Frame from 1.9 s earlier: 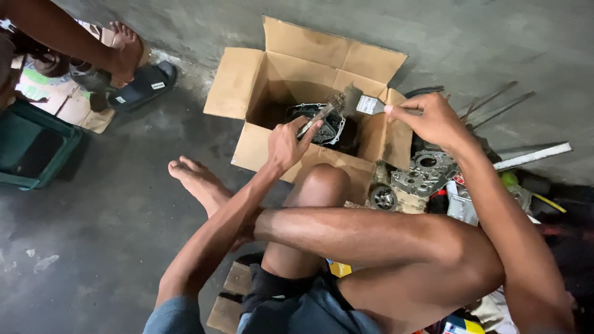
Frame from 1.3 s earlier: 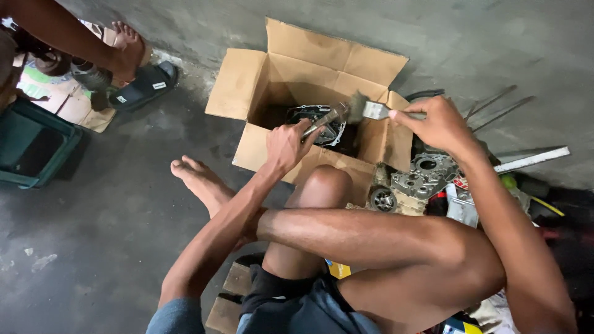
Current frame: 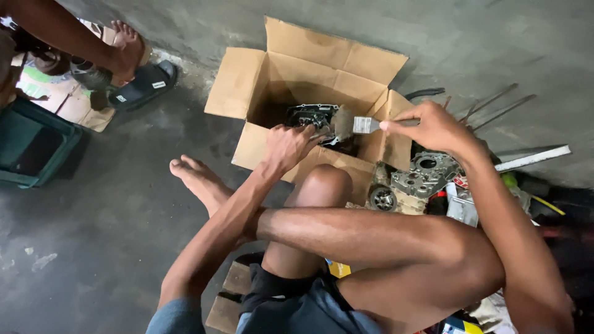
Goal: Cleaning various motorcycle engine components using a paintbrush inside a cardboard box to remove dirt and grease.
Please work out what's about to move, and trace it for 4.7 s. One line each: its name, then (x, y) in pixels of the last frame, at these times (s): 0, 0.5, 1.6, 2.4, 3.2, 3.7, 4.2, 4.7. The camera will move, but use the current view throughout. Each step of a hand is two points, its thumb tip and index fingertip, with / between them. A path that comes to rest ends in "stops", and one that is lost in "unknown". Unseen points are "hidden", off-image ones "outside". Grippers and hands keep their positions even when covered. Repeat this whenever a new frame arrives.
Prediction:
paintbrush with grey handle: (368, 125) (387, 123) (368, 131) (371, 123) (372, 122) (388, 113) (379, 111) (386, 114)
metal gear shaft: (327, 135) (327, 131) (327, 135) (330, 135) (327, 133) (327, 121) (325, 123) (330, 122)
right hand: (383, 128)/(386, 129) (404, 130)/(414, 128) (386, 131)/(392, 138) (385, 124)/(389, 131) (385, 123)/(389, 125) (403, 121)/(411, 119) (396, 110)/(400, 111) (401, 122)/(409, 118)

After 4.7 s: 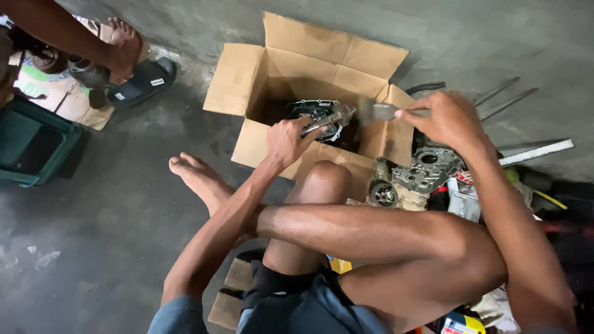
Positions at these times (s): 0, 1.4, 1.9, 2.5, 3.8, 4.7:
paintbrush with grey handle: (386, 112) (383, 108) (389, 106) (383, 105) (384, 91) (383, 100)
metal gear shaft: (329, 120) (328, 121) (330, 119) (327, 122) (324, 102) (327, 104)
left hand: (320, 133)/(310, 131) (322, 131)/(305, 131) (325, 130)/(308, 131) (328, 127)/(302, 139) (314, 107)/(312, 132) (317, 109)/(316, 128)
right hand: (401, 120)/(408, 116) (400, 114)/(404, 109) (403, 111)/(411, 106) (401, 109)/(406, 102) (401, 98)/(398, 99) (406, 101)/(404, 103)

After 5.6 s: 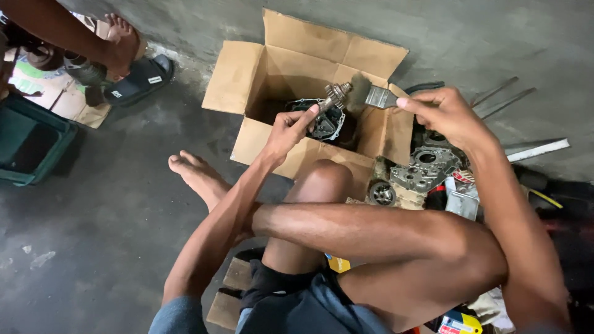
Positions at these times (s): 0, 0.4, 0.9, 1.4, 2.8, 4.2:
paintbrush with grey handle: (382, 98) (387, 103) (389, 104) (387, 102) (388, 106) (386, 116)
metal gear shaft: (327, 103) (329, 106) (332, 109) (334, 114) (338, 120) (337, 127)
left hand: (317, 107)/(312, 130) (319, 110)/(307, 136) (321, 111)/(306, 138) (323, 116)/(308, 139) (327, 122)/(295, 135) (329, 128)/(295, 138)
right hand: (402, 102)/(402, 105) (404, 107)/(406, 102) (405, 108)/(406, 103) (405, 110)/(404, 105) (404, 111)/(406, 108) (401, 119)/(408, 117)

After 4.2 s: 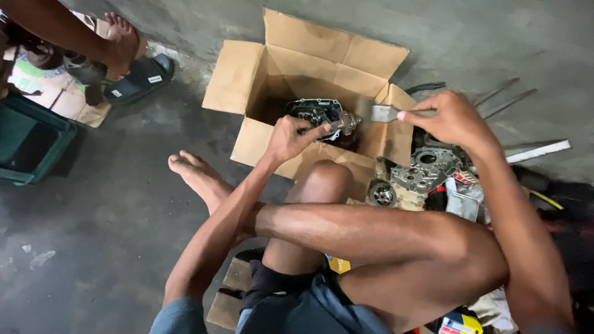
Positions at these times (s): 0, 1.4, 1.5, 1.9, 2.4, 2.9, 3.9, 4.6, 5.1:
paintbrush with grey handle: (385, 114) (365, 119) (364, 125) (362, 120) (367, 117) (375, 114) (369, 119) (386, 109) (384, 112)
metal gear shaft: (336, 125) (323, 118) (323, 120) (324, 120) (327, 121) (329, 121) (325, 118) (328, 127) (331, 125)
left hand: (328, 126)/(294, 136) (317, 123)/(305, 140) (318, 124)/(305, 140) (317, 126)/(306, 141) (322, 124)/(312, 143) (322, 126)/(316, 141) (320, 120)/(316, 137) (325, 121)/(312, 142) (325, 120)/(319, 144)
right hand: (401, 117)/(408, 115) (385, 125)/(393, 123) (387, 128)/(402, 127) (379, 126)/(386, 125) (380, 120)/(389, 123) (391, 122)/(397, 120) (382, 121)/(390, 116) (391, 117)/(413, 120) (395, 115)/(404, 111)

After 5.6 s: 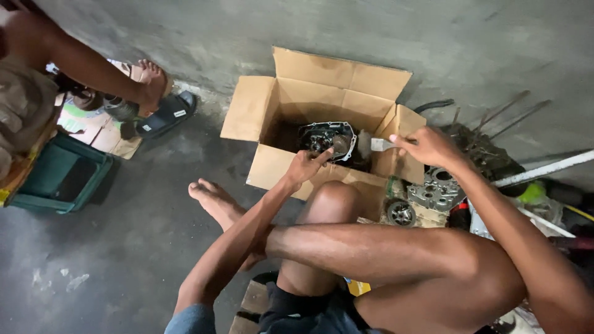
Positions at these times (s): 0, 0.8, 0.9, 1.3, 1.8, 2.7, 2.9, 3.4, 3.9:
paintbrush with grey handle: (381, 145) (373, 92) (372, 120) (394, 145) (370, 135) (388, 166) (383, 133) (387, 160) (383, 145)
metal gear shaft: (334, 148) (312, 122) (308, 132) (323, 139) (333, 145) (345, 145) (343, 148) (349, 147) (347, 143)
left hand: (331, 150)/(324, 166) (312, 118)/(315, 133) (310, 130)/(312, 143) (334, 142)/(322, 157) (337, 153)/(332, 160) (343, 149)/(330, 167) (342, 151)/(326, 166) (345, 151)/(329, 167) (344, 149)/(333, 164)
right hand: (397, 141)/(402, 156) (393, 113)/(402, 107) (384, 135)/(395, 128) (403, 158)/(418, 157) (381, 144)/(391, 148) (394, 165)/(413, 181) (394, 136)/(406, 159) (398, 160)/(413, 177) (393, 148)/(407, 169)

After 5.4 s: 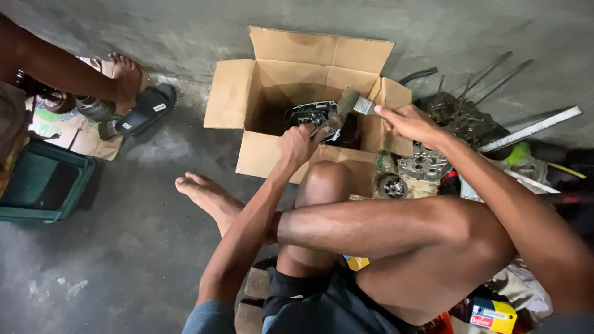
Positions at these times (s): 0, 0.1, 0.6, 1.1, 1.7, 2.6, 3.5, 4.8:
paintbrush with grey handle: (366, 107) (365, 108) (364, 113) (361, 127) (359, 124) (358, 110) (361, 120) (375, 68)
metal gear shaft: (328, 124) (327, 126) (329, 135) (323, 116) (331, 119) (328, 126) (328, 116) (342, 125)
left hand: (324, 130)/(310, 139) (324, 130)/(313, 136) (334, 134)/(323, 133) (322, 125)/(312, 130) (328, 126)/(316, 128) (329, 130)/(319, 128) (324, 125)/(315, 121) (341, 128)/(323, 129)
right hand: (377, 111)/(391, 132) (379, 113)/(392, 133) (375, 114)/(389, 137) (371, 124)/(391, 144) (373, 127)/(388, 144) (371, 114)/(386, 137) (375, 122)/(390, 140) (357, 121)/(374, 110)

